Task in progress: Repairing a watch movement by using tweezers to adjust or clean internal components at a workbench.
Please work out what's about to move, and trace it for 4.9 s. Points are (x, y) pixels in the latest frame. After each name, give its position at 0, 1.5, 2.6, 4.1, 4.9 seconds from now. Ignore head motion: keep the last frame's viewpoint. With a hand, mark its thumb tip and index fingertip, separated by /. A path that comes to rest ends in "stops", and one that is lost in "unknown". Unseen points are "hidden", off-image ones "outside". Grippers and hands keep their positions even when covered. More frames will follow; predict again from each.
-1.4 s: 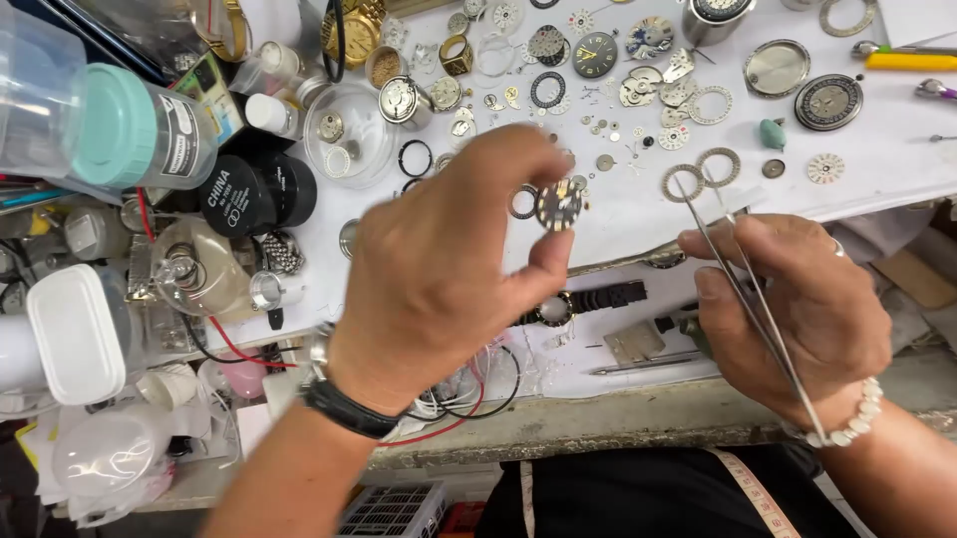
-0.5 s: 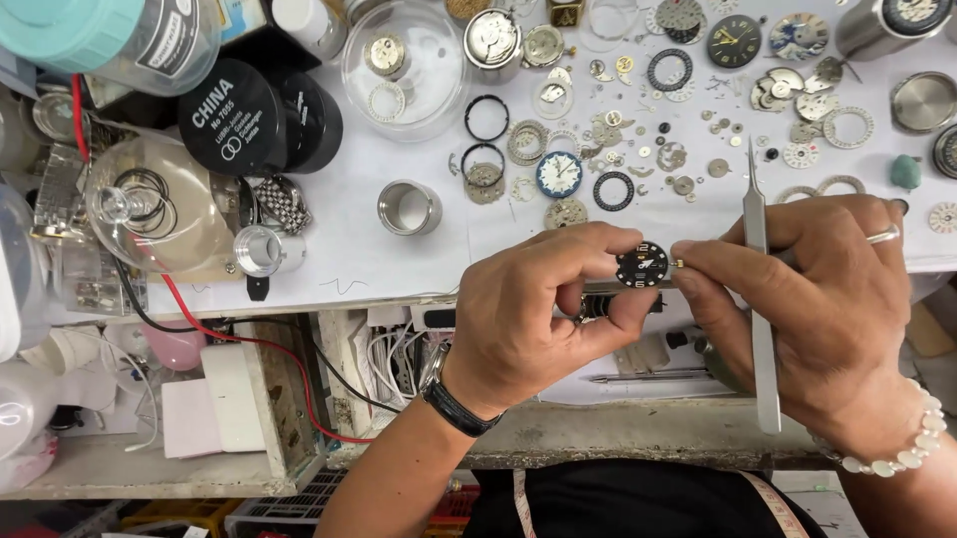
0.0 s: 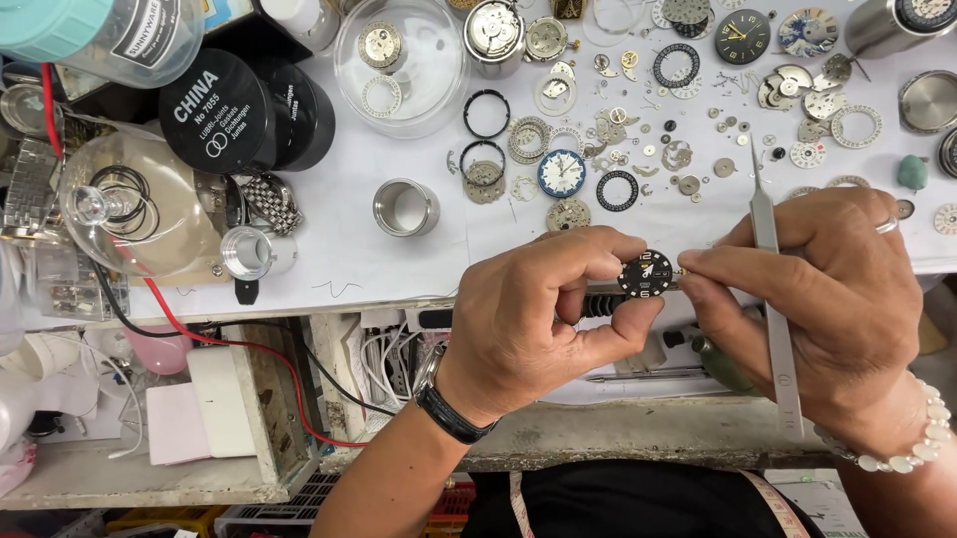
watch movement with black dial: (646, 273) (630, 252) (646, 246) (633, 256) (626, 258)
steel tweezers: (775, 291) (808, 319) (816, 330) outside (719, 288)
left hand: (651, 293)/(604, 261) (624, 277)/(599, 197) (622, 271)/(609, 201) (637, 264)/(610, 227) (606, 267)/(615, 235)
right hand: (685, 264)/(698, 260) (729, 305)/(740, 291) (737, 329)/(742, 299) (897, 193)/(890, 187) (662, 282)/(652, 262)

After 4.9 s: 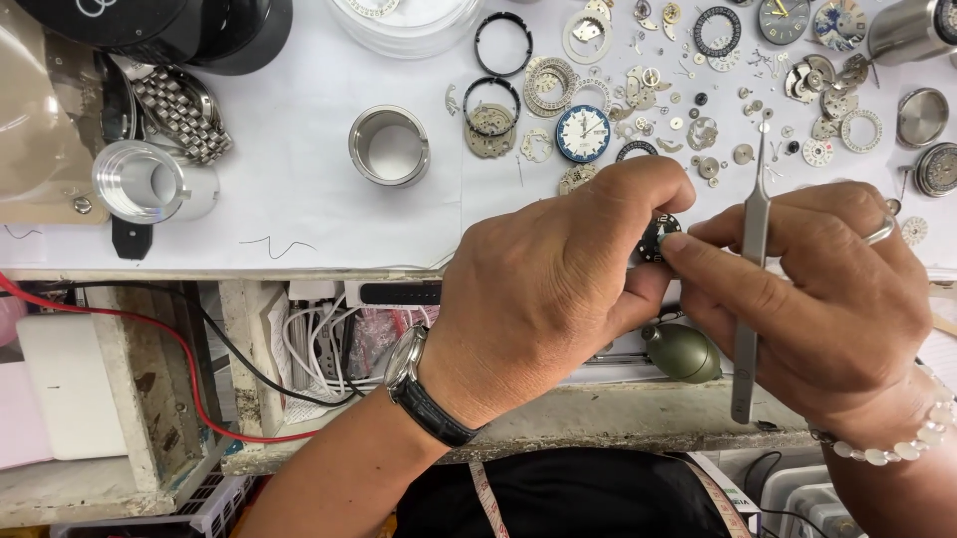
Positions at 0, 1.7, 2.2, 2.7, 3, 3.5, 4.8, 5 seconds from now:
watch movement with black dial: (658, 236) (694, 240) (705, 232) (700, 228) (683, 221) stops
steel tweezers: (751, 276) outside (897, 286) (847, 323) (870, 367) (831, 352) (856, 354) (852, 351)
left hand: (621, 245)/(664, 208) (671, 273)/(668, 188) (676, 258)/(682, 183) (651, 264)/(683, 194) (648, 242)/(690, 191) (662, 245)/(698, 189) (676, 248)/(694, 201) (680, 250)/(695, 187)
right hand: (687, 265)/(675, 244) (891, 195)/(915, 175) unknown

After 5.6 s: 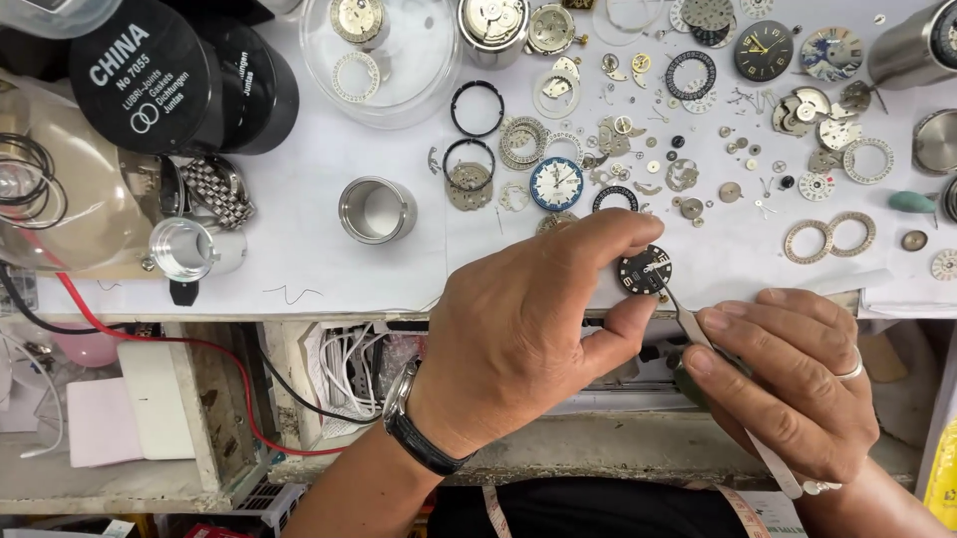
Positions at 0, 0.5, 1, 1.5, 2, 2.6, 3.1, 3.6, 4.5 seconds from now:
steel tweezers: (728, 389) (729, 386) (729, 388) (734, 389) (774, 418) (743, 407) stops
left hand: (644, 283)/(641, 230) (640, 282)/(643, 232) (639, 281)/(642, 231) (639, 281)/(642, 231) (650, 293)/(655, 236) (669, 302)/(660, 228) (659, 287)/(670, 231) (657, 287)/(668, 231) (661, 290)/(661, 202)
right hand: (697, 357)/(695, 358) (694, 359)/(693, 357) (696, 361)/(693, 358) (700, 362)/(705, 359) (730, 387)/(747, 361) (701, 352)/(708, 350) (697, 352)/(707, 351) (693, 354)/(703, 349) (703, 339)/(711, 340)

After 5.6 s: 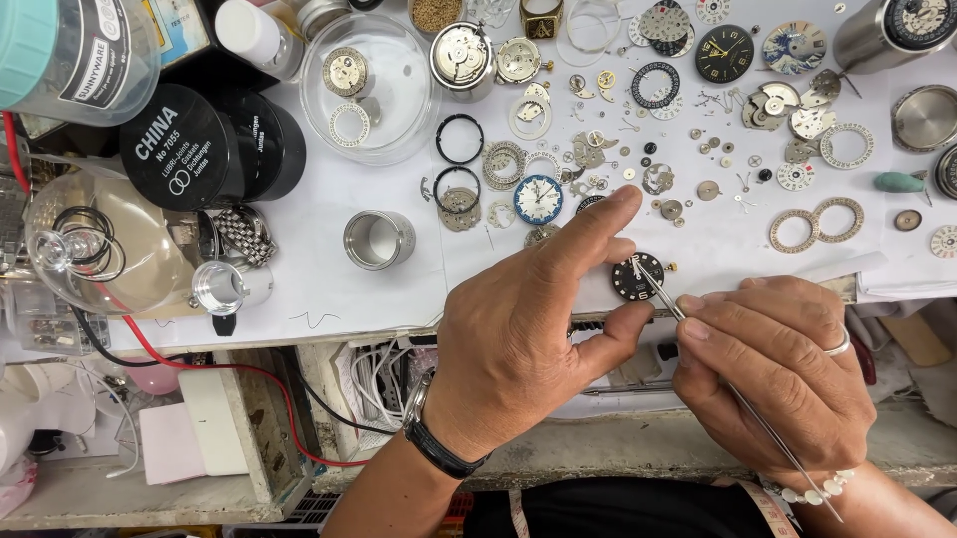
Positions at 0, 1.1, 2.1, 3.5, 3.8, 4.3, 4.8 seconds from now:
steel tweezers: (739, 393) (726, 391) (720, 389) (723, 394) (723, 395) (726, 396) (772, 403)
left hand: (642, 285)/(622, 212) (639, 281)/(627, 221) (640, 284)/(625, 218) (628, 294)/(652, 292) (626, 293)/(652, 292) (629, 291)/(652, 294) (678, 307)/(609, 259)
right hand: (689, 330)/(694, 331) (684, 351)/(686, 344) (679, 347)/(684, 345) (681, 345)/(683, 346) (684, 339)/(684, 347) (684, 338)/(684, 345) (729, 368)/(745, 355)

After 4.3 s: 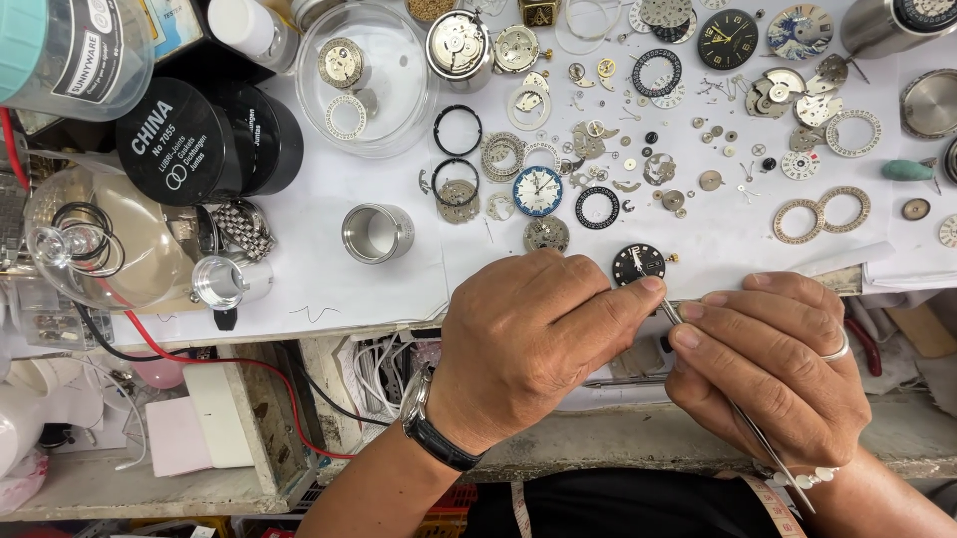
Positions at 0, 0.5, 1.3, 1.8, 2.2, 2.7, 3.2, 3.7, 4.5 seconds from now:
watch movement with black dial: (639, 266) (646, 271) (631, 271) (629, 270) (632, 271) (622, 278) stops
steel tweezers: (727, 389) (773, 395) (821, 414) (807, 410) (744, 400) (738, 395) (740, 397) (742, 399) (733, 393)
left hand: (629, 283)/(652, 286) (678, 299)/(608, 251) (613, 298)/(594, 252) (618, 299)/(595, 252) (625, 288)/(624, 235) (621, 286)/(604, 264) (616, 289)/(609, 264) (619, 289)/(610, 266) (622, 290)/(610, 258)
right hand: (685, 330)/(685, 337) (730, 360)/(746, 346) (754, 368)/(774, 348) (750, 365)/(762, 347) (692, 345)/(703, 344) (693, 352)/(699, 349) (696, 339)/(696, 349) stops

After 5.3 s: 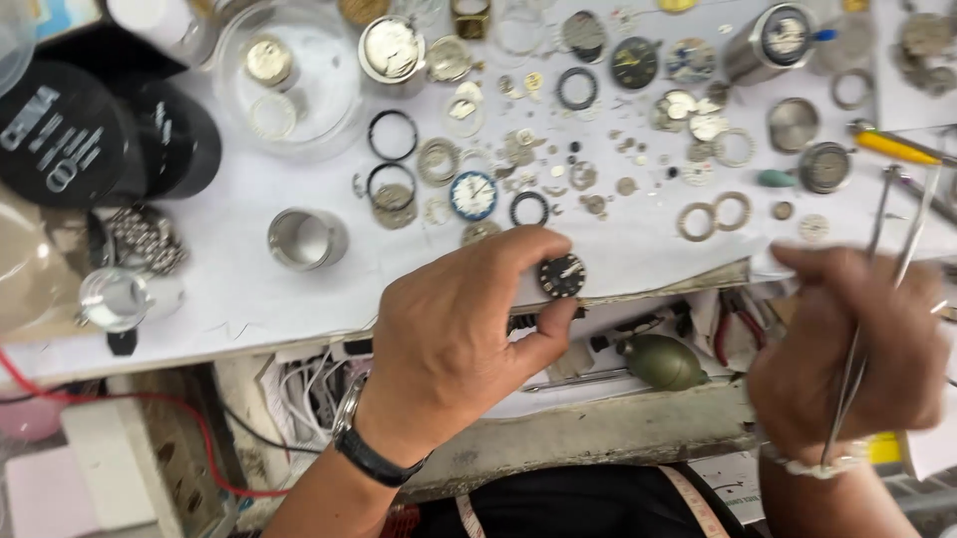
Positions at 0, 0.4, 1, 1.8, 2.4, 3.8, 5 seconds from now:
steel tweezers: (872, 306) (845, 206) (630, 284) (633, 289) (674, 301) (756, 407) (638, 369)
teal cleaning putty: (776, 178) (754, 183) hidden hidden (580, 276) (766, 199) (766, 199)
left hand: (570, 286)/(552, 245) (574, 293)/(535, 258) (562, 276)/(539, 241) (564, 274)/(543, 238) (562, 278)/(541, 244) (559, 287)/(555, 246) (559, 275)/(550, 254)
right hand: (857, 268)/(813, 271) (765, 188)/(780, 164) (567, 295)/(570, 268) (567, 293)/(570, 276) (601, 282)/(603, 268) (720, 364)/(733, 350) (605, 329)/(604, 326)

